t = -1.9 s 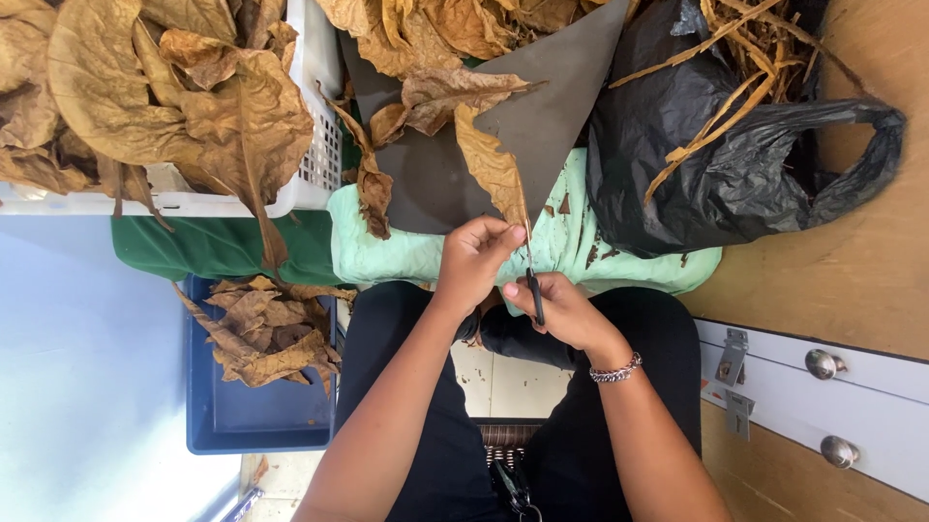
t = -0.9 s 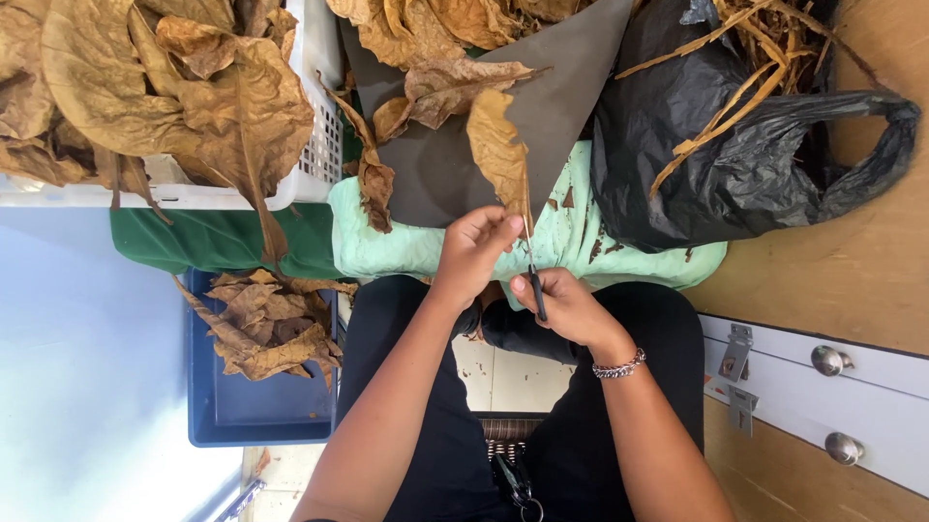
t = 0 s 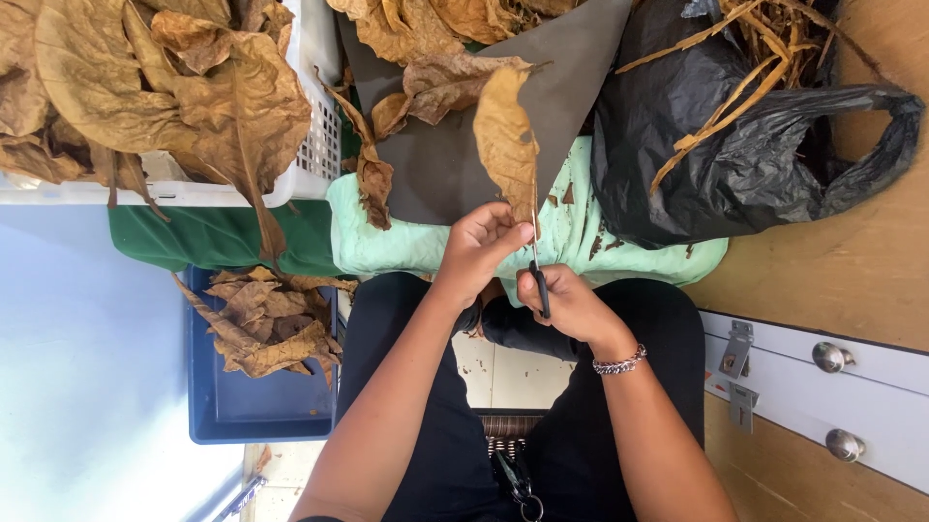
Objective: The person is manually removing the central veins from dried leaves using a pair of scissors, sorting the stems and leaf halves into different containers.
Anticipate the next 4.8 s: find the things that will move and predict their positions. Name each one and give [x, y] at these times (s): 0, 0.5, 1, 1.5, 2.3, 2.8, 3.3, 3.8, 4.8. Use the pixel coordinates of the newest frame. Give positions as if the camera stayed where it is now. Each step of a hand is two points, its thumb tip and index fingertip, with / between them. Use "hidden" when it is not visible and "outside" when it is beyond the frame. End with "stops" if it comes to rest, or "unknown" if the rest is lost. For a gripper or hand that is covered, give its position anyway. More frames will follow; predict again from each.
narrow tan dried leaf half: [507, 145] [490, 162] [495, 166] [481, 172] [491, 178] [495, 182] [492, 189] [489, 192] [501, 196]
left hand: [530, 225]/[522, 220] [525, 219]/[522, 228] [532, 230]/[525, 237] [514, 214]/[507, 226] [511, 233]/[515, 233] [522, 230]/[511, 253] [520, 235]/[518, 209] [512, 225]/[510, 235] [524, 231]/[504, 260]

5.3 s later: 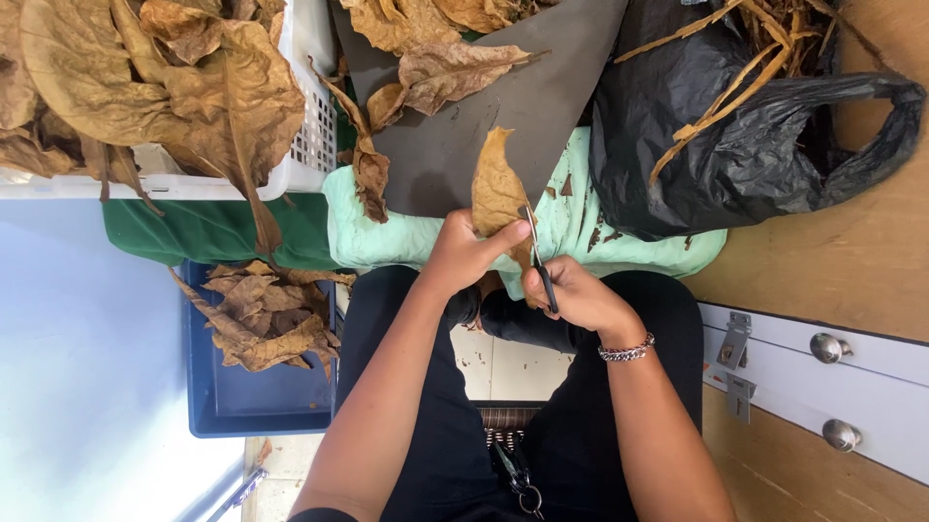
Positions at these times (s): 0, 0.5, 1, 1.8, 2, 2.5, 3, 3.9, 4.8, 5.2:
black-handled scissors: [539, 264] [536, 266] [537, 263] [542, 264] [544, 262] [543, 260] [541, 262] [542, 261] [526, 210] [550, 220]
narrow tan dried leaf half: [498, 193] [494, 191] [505, 204] [508, 206] [510, 208] [510, 214] [505, 206] [507, 208] [488, 153] [442, 155]
left hand: [526, 222]/[505, 250] [509, 211]/[509, 219] [518, 215]/[516, 229] [523, 221]/[521, 231] [524, 220]/[526, 226] [529, 223]/[527, 222] [524, 211]/[513, 233] [527, 214]/[522, 226] [509, 162]/[499, 185] [459, 139]/[457, 157]
right hand: [519, 265]/[550, 306] [516, 267]/[552, 309] [514, 265]/[548, 310] [520, 264]/[549, 308] [524, 261]/[549, 304] [519, 264]/[545, 308] [520, 268]/[549, 311] [518, 262]/[543, 305] [502, 206]/[535, 265] [508, 215]/[521, 246]

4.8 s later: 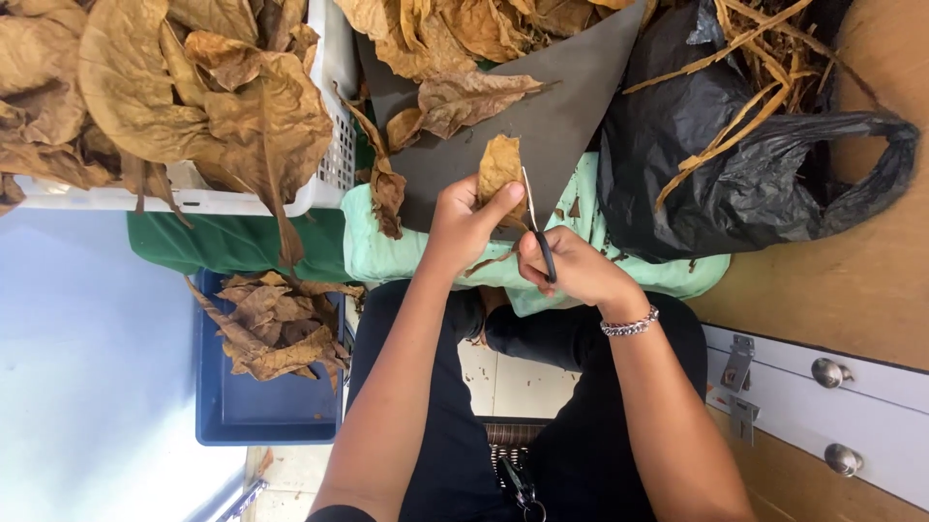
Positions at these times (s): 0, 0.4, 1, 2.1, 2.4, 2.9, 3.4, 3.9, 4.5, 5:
black-handled scissors: [537, 231] [559, 241] [508, 201] [775, 297] [590, 322] [562, 300] [563, 296] [559, 304] [565, 301] [580, 247]
narrow tan dried leaf half: [501, 175] [457, 176] [402, 172] [434, 183] [387, 253] [247, 349] [287, 358] hidden hidden hidden
brown dried leaf with stem: [269, 133] [269, 133] [269, 133] [269, 133] [269, 133] [269, 133] [269, 133] [269, 133] [388, 239] [497, 196]
left hand: [522, 185]/[512, 206] [475, 162]/[471, 178] [412, 167]/[413, 171] [443, 180]/[449, 188] [400, 240]/[398, 246] [228, 319]/[226, 325] [195, 290]/[171, 294] [287, 230]/[195, 220] [359, 250]/[351, 242] [503, 215]/[498, 213]
right hand: [515, 227]/[544, 283] [519, 235]/[531, 265] [534, 213]/[536, 198] [712, 236]/[688, 271] [540, 308]/[541, 311] [522, 297]/[524, 300] [521, 297]/[522, 298] [520, 298]/[522, 301] [513, 297]/[502, 282] [522, 238]/[529, 248]

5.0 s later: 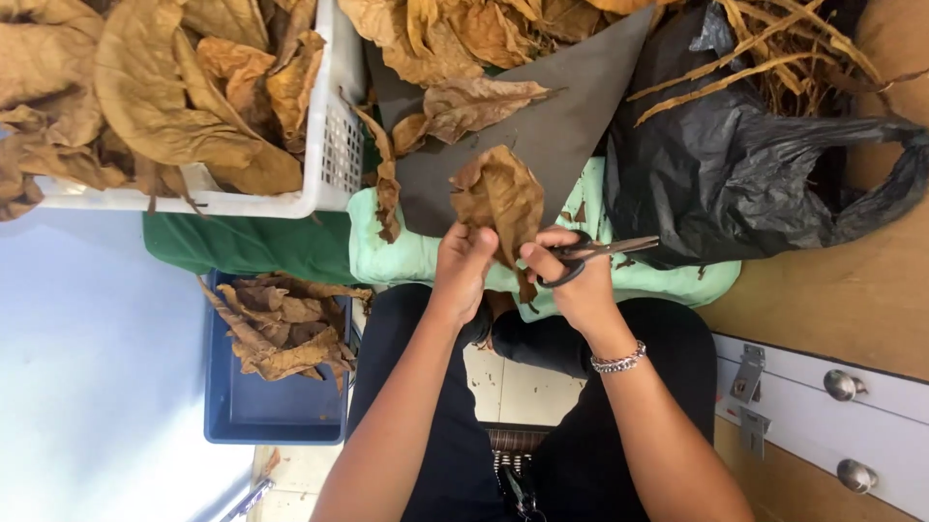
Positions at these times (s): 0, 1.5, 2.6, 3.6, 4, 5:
black-handled scissors: [584, 252] [608, 243] [558, 303] [544, 297] [582, 278] [577, 291]
brown dried leaf with stem: [501, 200] [570, 191] [515, 159] [466, 206] [498, 216] [474, 216]
left hand: [504, 219]/[501, 217] [551, 270]/[536, 266] [520, 237]/[516, 242] [542, 229]/[525, 237] [572, 245]/[553, 252] [565, 246]/[550, 250]
right hand: [525, 242]/[532, 252] [550, 246]/[555, 248] [514, 320]/[531, 314] [509, 321]/[531, 323] [539, 298]/[557, 306] [536, 318]/[558, 327]

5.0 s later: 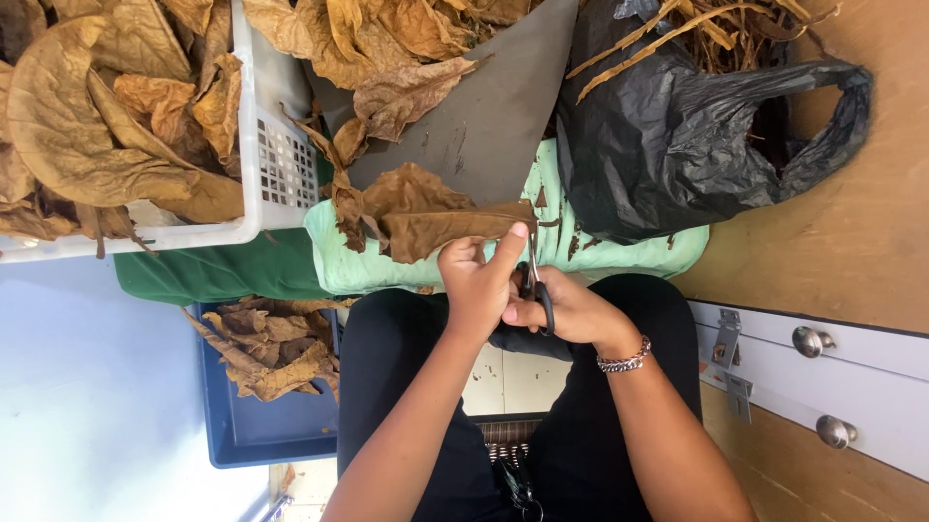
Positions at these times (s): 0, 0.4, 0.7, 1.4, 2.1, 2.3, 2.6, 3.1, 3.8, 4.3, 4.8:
black-handled scissors: [534, 280] [548, 267] [559, 262] [710, 154] [773, 101] [781, 91] [765, 131] [580, 240] [564, 240] [522, 292] [507, 294]
brown dried leaf with stem: [430, 216] [451, 203] [474, 188] [600, 27] outside outside outside [461, 208] [507, 162] [482, 154] [463, 149]
left hand: [522, 235]/[507, 241] [534, 229]/[526, 239] [554, 217]/[525, 265] [723, 74]/[670, 130] outside/[688, 65] outside/[678, 69] [720, 21]/[669, 66] [540, 250]/[497, 279] [500, 243]/[499, 242] [497, 236]/[493, 236] [491, 232]/[487, 233]
right hand: [496, 312]/[521, 318] [514, 288]/[536, 309] [519, 284]/[543, 310] [684, 166]/[650, 233] [788, 95]/[701, 226] [804, 85]/[700, 219] [747, 141]/[684, 238] [514, 259]/[514, 256] [505, 253]/[513, 258] [488, 320]/[511, 334] [476, 319]/[505, 334]

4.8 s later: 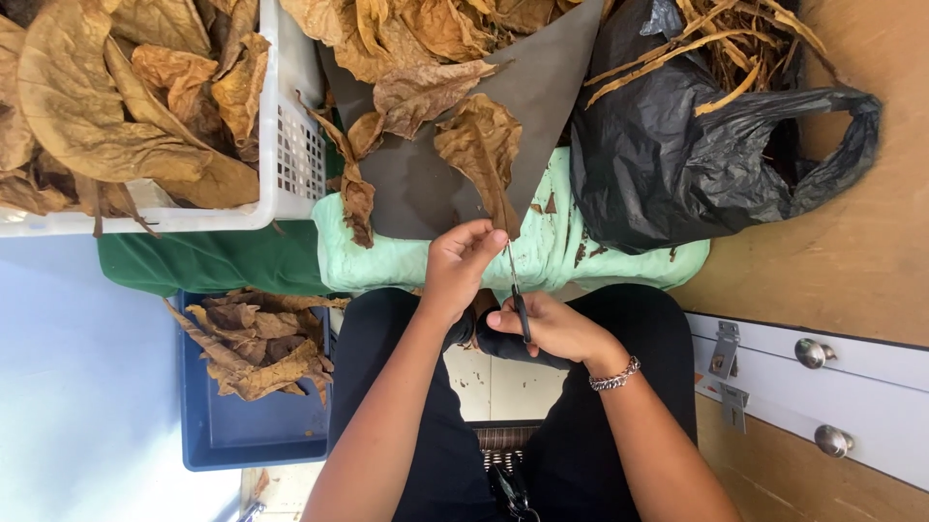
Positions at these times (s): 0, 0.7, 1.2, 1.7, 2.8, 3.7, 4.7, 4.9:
brown dried leaf with stem: [482, 149] [491, 156] [490, 157] [495, 162] [499, 163] [500, 167] [507, 169] [510, 176]
left hand: [504, 233]/[499, 234] [512, 237]/[505, 234] [510, 233]/[506, 234] [514, 241]/[509, 245] [513, 246]/[513, 262] [517, 253]/[511, 267] [524, 251]/[518, 254] [523, 253]/[517, 256]
right hand: [487, 319]/[514, 335] [495, 304]/[523, 333] [496, 305]/[532, 334] [497, 300]/[532, 330] [500, 310]/[538, 335] [501, 300]/[541, 332] stops

